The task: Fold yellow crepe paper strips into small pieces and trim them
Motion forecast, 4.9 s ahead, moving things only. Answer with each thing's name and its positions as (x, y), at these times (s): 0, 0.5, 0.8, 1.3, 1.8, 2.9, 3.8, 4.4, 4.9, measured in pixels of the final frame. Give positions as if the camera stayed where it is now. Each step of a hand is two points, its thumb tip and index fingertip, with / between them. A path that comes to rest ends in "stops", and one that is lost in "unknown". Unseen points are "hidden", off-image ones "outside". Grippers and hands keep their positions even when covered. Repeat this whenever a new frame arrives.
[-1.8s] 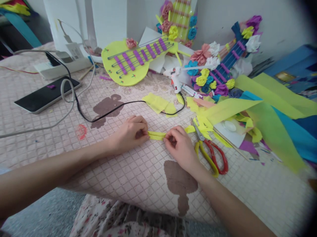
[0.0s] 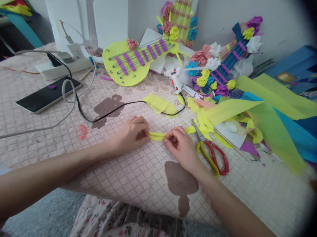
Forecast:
left hand: (150, 137)/(147, 138) (149, 137)/(147, 139) (149, 136)/(146, 138) (148, 135)/(149, 131) (152, 134)/(150, 135) stops

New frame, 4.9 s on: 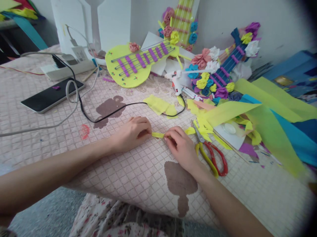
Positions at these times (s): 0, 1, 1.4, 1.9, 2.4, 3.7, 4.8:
left hand: (149, 133)/(150, 136) (148, 131)/(146, 133) (150, 131)/(150, 132) (149, 128)/(151, 129) (159, 137)/(157, 132) (162, 136)/(160, 136) (158, 138)/(164, 134)
right hand: (168, 138)/(164, 139) (167, 134)/(168, 137) (167, 135)/(166, 135) (170, 134)/(169, 136) (169, 136)/(164, 134) (167, 135)/(164, 141) (170, 134)/(170, 137)

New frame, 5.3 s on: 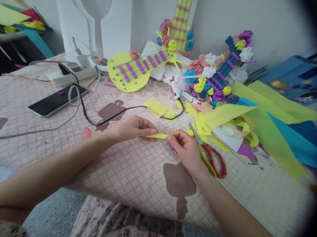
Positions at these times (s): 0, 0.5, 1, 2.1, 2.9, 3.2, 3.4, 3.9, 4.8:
narrow folded yellow crepe paper strip: (158, 136) (163, 137) (183, 123) (191, 129) hidden hidden hidden hidden hidden
wide yellow crepe paper piece: (157, 109) (157, 109) (157, 109) (157, 109) (160, 109) (160, 110) (160, 110) (164, 114) (164, 139)
left hand: (156, 132)/(159, 134) (160, 136)/(159, 137) (175, 124)/(176, 124) (192, 131)/(189, 126) (156, 118)/(159, 115) (166, 112)/(163, 109) (163, 111)/(164, 109) (161, 121)/(160, 124) (157, 140)/(156, 144)
right hand: (168, 137)/(169, 140) (170, 137)/(169, 139) (211, 156)/(212, 149) (209, 159)/(213, 145) (168, 149)/(166, 146) (159, 152)/(156, 152) (161, 152)/(157, 154) (169, 144)/(174, 128) (173, 147)/(167, 148)

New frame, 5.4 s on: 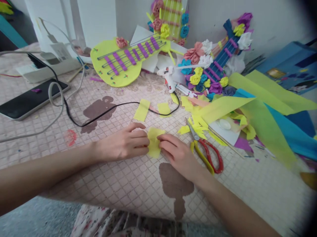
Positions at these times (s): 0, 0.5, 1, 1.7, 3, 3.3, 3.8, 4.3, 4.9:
left hand: (147, 150)/(143, 152) (146, 150)/(150, 151) (147, 150)/(147, 154) (149, 149)/(149, 152) (150, 149)/(148, 151) (148, 149)/(148, 152) (150, 148)/(150, 148) (149, 146)/(148, 150) (148, 147)/(147, 150)
right hand: (163, 148)/(157, 149) (161, 153)/(155, 154) (160, 155)/(155, 154) (158, 153)/(157, 155) (157, 151)/(156, 153) stops

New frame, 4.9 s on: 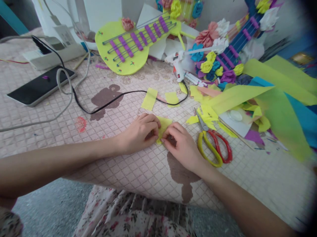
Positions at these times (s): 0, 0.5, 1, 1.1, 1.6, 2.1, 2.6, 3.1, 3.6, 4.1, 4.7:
left hand: (156, 135)/(155, 138) (157, 134)/(157, 137) (157, 135)/(158, 137) (157, 136)/(157, 138) (158, 150)/(158, 138) (157, 138)/(160, 135) (152, 140)/(153, 141) (155, 135)/(155, 137) (154, 136)/(155, 138) (156, 136)/(155, 138) (157, 136)/(156, 138)
right hand: (166, 139)/(165, 141) (166, 139)/(165, 140) (165, 139)/(163, 141) (165, 139)/(163, 141) (162, 145)/(163, 140) (164, 141)/(163, 138) (167, 147)/(165, 146) (166, 145)/(165, 144) (168, 141)/(168, 143) (166, 140)/(166, 141) (165, 140)/(165, 141)

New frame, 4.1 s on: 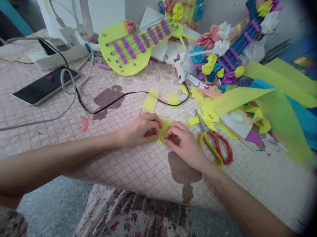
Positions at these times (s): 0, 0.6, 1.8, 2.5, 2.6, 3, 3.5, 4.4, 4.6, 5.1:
left hand: (157, 136)/(156, 138) (158, 136)/(157, 138) (159, 137)/(157, 138) (159, 139)/(157, 138) (158, 141)/(157, 137) (159, 147)/(158, 137) (159, 134)/(161, 131) (159, 128)/(162, 119) (160, 129)/(162, 120) (159, 136)/(161, 127)
right hand: (167, 140)/(167, 141) (166, 140)/(166, 142) (167, 140)/(165, 141) (164, 146)/(165, 140) (164, 146)/(165, 141) (163, 147)/(165, 140) (171, 134)/(169, 129) (172, 128)/(167, 119) (171, 128)/(167, 119) (173, 128)/(173, 122)

